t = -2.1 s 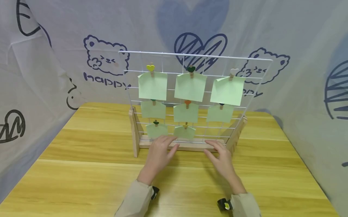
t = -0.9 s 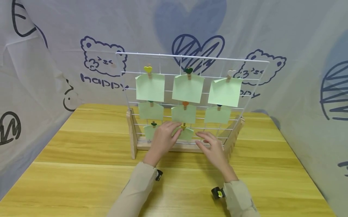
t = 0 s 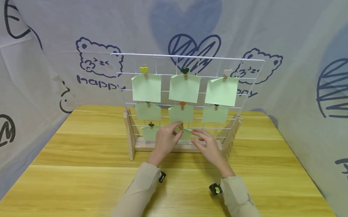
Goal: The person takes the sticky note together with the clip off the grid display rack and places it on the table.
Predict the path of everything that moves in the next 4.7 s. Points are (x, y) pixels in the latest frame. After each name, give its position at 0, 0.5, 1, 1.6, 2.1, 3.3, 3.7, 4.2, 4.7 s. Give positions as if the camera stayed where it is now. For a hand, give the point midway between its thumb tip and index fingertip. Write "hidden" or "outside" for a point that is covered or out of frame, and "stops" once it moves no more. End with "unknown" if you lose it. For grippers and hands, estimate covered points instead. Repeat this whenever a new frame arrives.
light green sticky note: (184, 134) (184, 134) (184, 135) (183, 135) (183, 137) (186, 145) (192, 149) (201, 153) (208, 158)
yellow heart wooden clip: (182, 127) (181, 126) (182, 127) (182, 128) (182, 128) (183, 131) (184, 132) (188, 136) (193, 138)
left hand: (181, 126) (181, 125) (182, 126) (180, 126) (179, 126) (182, 128) (184, 130) (187, 133) (191, 135)
right hand: (189, 135) (189, 133) (188, 134) (187, 134) (188, 134) (194, 139) (199, 142) (208, 147) (215, 151)

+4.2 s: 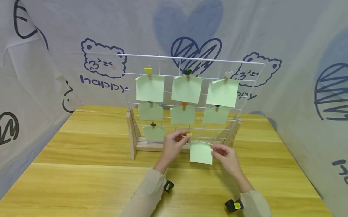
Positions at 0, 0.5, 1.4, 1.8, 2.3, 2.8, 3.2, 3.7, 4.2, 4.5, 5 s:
light green sticky note: (201, 153) (208, 158) (224, 170) (228, 173) (231, 177) (235, 178) stops
yellow heart wooden clip: (189, 136) (194, 138) (203, 145) (205, 148) (210, 151) (215, 152) (217, 154) (219, 160) (220, 162) (220, 162) (221, 165)
left hand: (188, 133) (192, 135) (199, 141) (203, 144) (207, 146) (212, 147) (214, 149) (216, 155) (217, 157) stops
right hand: (208, 148) (215, 151) (230, 164) (234, 167) (237, 169) (240, 170) stops

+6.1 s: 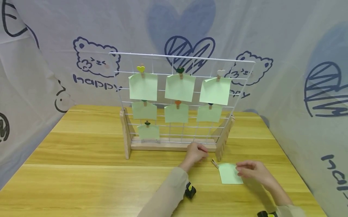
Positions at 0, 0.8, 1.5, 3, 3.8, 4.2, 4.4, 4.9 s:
left hand: (205, 151) (196, 146) (186, 140) (162, 129) (149, 124) stops
right hand: (233, 163) (221, 159) (208, 154) (179, 147) (165, 141) (164, 138) (163, 138) (161, 137)

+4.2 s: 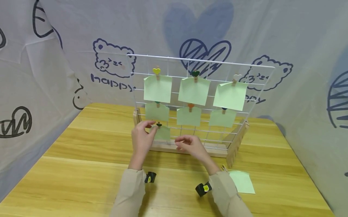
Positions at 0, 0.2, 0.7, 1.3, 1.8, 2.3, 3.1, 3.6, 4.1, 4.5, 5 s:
light green sticky note: (163, 134) (163, 134) (163, 134) (163, 134) (163, 130) (160, 132) (160, 136) (162, 137) (162, 138) (161, 139) (167, 142)
right hand: (174, 140) (173, 139) (172, 139) (169, 136) (169, 136) (167, 136) (166, 136) (168, 138) (170, 139) (170, 140) (176, 141)

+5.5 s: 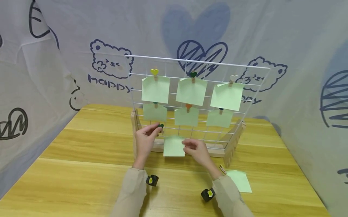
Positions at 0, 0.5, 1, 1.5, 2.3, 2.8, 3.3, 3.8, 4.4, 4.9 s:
light green sticky note: (174, 146) (183, 150) (192, 154) (200, 158) (211, 160) (218, 168) (224, 179) (223, 187) (218, 189) (215, 187)
green heart wooden clip: (162, 127) (166, 130) (172, 133) (180, 137) (190, 146) (198, 155) (204, 160) (210, 163) (212, 165) (213, 166)
left hand: (160, 125) (165, 126) (171, 130) (178, 133) (188, 141) (195, 150) (201, 155) (206, 157) (208, 159) (210, 159)
right hand: (182, 144) (190, 147) (198, 151) (206, 155) (218, 158) (225, 165) (230, 175) (229, 182) (225, 185) (222, 183)

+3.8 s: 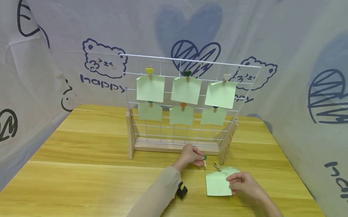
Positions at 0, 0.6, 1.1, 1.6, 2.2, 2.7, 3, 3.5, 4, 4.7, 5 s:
light green sticky note: (218, 184) (213, 186) (210, 184) stops
left hand: (201, 155) (204, 157) (205, 157) (205, 157) (204, 156) (203, 152) (202, 149) (200, 142) (202, 137) (205, 127) (206, 123)
right hand: (224, 179) (220, 181) (217, 180) (217, 181) (219, 176) (218, 166) (218, 159) (217, 150) (217, 142) (217, 130) (218, 128)

